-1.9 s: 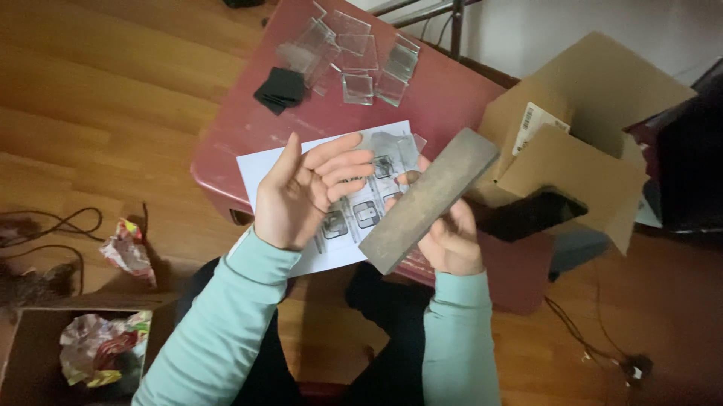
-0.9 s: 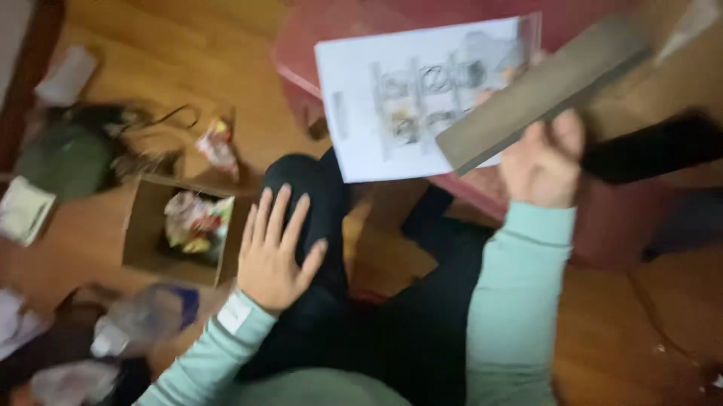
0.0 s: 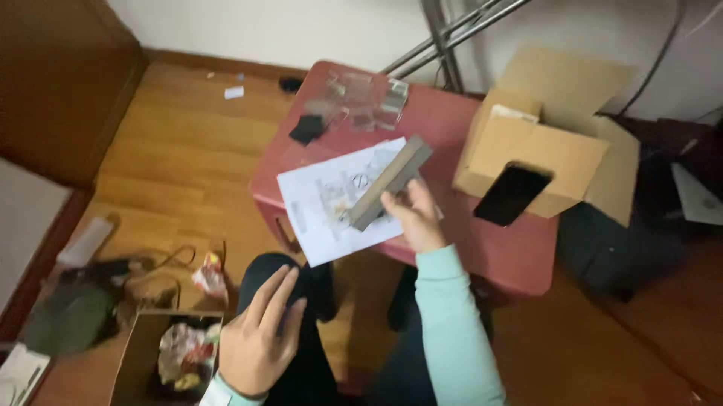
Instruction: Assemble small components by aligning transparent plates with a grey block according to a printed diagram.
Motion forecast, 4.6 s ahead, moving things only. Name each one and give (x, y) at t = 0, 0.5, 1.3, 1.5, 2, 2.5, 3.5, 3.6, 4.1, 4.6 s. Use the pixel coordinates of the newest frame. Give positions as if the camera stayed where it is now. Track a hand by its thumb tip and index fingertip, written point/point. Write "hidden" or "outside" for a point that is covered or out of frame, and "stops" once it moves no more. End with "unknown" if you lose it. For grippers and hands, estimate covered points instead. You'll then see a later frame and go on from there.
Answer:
grey rectangular stone block: (390, 183) (383, 187) (362, 185) (355, 186) (346, 185) (355, 192) stops
small transparent rectangular plate: hidden hidden hidden (363, 180) (410, 184) (373, 171) (373, 179) stops
left hand: (301, 301)/(294, 272) (412, 177)/(403, 119) (364, 185)/(343, 143) (353, 194)/(326, 159) (347, 198)/(308, 168) (368, 213)/(325, 180) (356, 211)/(331, 183) stops
right hand: (383, 195)/(387, 178) (372, 209)/(377, 191) (370, 211)/(381, 167) (375, 204)/(370, 185) (410, 187)/(413, 179) (371, 182)/(366, 171) (372, 195)/(367, 183) (382, 195)/(369, 178) stops

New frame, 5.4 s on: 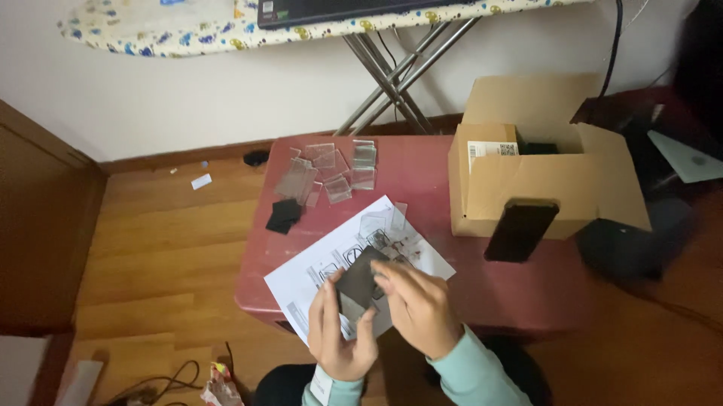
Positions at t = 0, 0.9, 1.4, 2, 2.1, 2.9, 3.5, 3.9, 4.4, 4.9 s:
small transparent rectangular plate: (380, 265) (376, 263) (374, 266) (378, 262) (376, 263) (384, 254) (384, 257) (387, 252) (460, 227) (408, 238)
left hand: (366, 306)/(329, 283) (364, 307)/(325, 281) (365, 307)/(325, 281) (365, 305)/(325, 282) (365, 304)/(324, 280) (363, 304)/(323, 277) (355, 300)/(316, 277) (354, 301)/(316, 275) (347, 299)/(308, 272) (351, 298)/(313, 269)
right hand: (388, 276)/(375, 265) (390, 275)/(372, 261) (391, 275)/(371, 261) (388, 273)/(375, 261) (391, 275)/(371, 264) (394, 265)/(378, 252) (387, 267)/(380, 257) (393, 263)/(384, 249) (463, 231)/(444, 224) (415, 244)/(407, 245)

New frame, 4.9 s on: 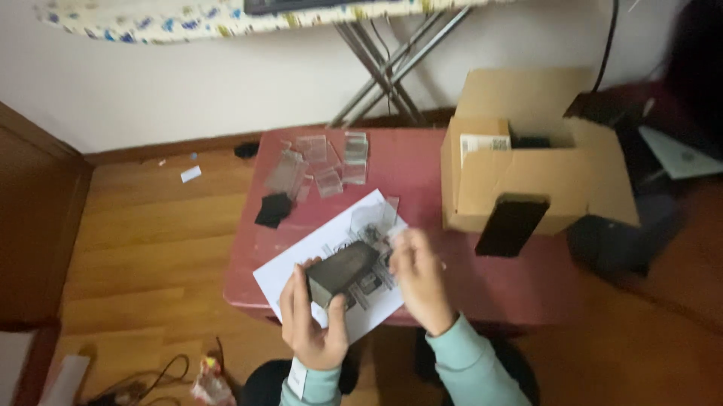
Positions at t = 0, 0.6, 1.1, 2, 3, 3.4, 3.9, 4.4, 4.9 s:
small transparent rectangular plate: (396, 236) (366, 260) (361, 266) (363, 255) (365, 253) (360, 256) (362, 254) (362, 252) (370, 248)
right hand: (403, 242)/(395, 244) (370, 285)/(364, 257) (369, 284)/(358, 261) (370, 268)/(362, 249) (368, 266)/(360, 249) (367, 269)/(358, 250) (366, 269)/(356, 251) (366, 267)/(357, 248) (369, 263)/(360, 247)

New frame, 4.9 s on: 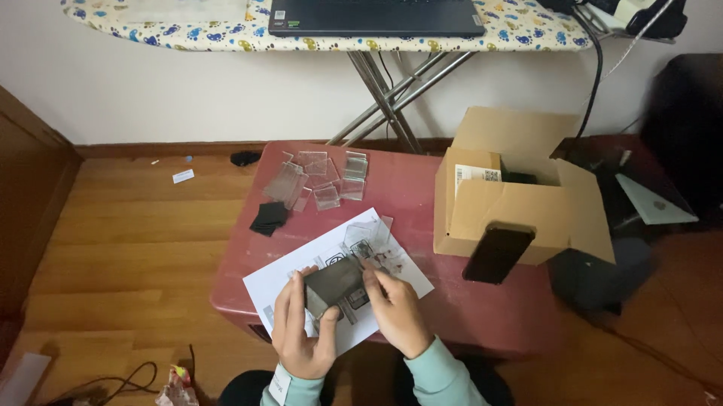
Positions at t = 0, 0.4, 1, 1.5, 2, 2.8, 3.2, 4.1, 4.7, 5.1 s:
small transparent rectangular plate: (366, 261) (356, 267) (364, 262) (361, 266) (356, 267) (359, 266) (364, 262) (360, 268) (411, 233) (411, 235)
right hand: (364, 274)/(355, 259) (362, 281)/(351, 262) (366, 273)/(355, 264) (364, 278)/(355, 262) (362, 281)/(350, 262) (363, 279)/(353, 262) (366, 276)/(358, 260) (363, 280)/(354, 264) (429, 252)/(400, 238) (429, 254)/(401, 240)

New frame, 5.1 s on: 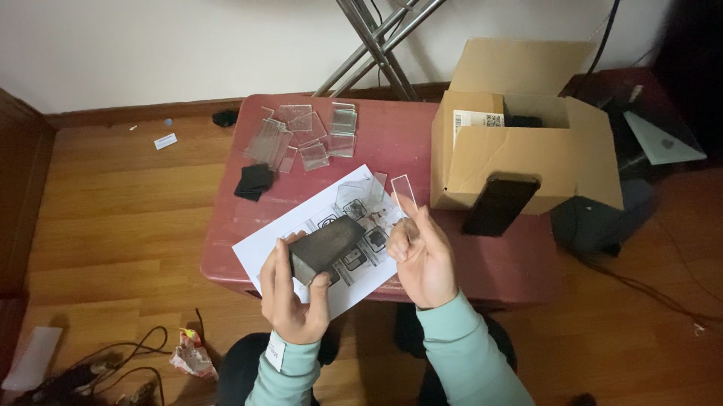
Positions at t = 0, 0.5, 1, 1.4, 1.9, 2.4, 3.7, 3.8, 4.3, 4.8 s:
small transparent rectangular plate: (403, 193) (360, 216) (346, 234) (357, 229) (348, 231) (353, 230) (358, 231) (349, 235) stops
right hand: (424, 211)/(393, 198) (370, 235)/(369, 213) (358, 250)/(351, 234) (359, 248)/(357, 229) (358, 248)/(349, 231) (359, 246)/(350, 232) (367, 240)/(359, 238) (359, 249)/(351, 239) (357, 246)/(351, 235) (357, 247)/(349, 232)

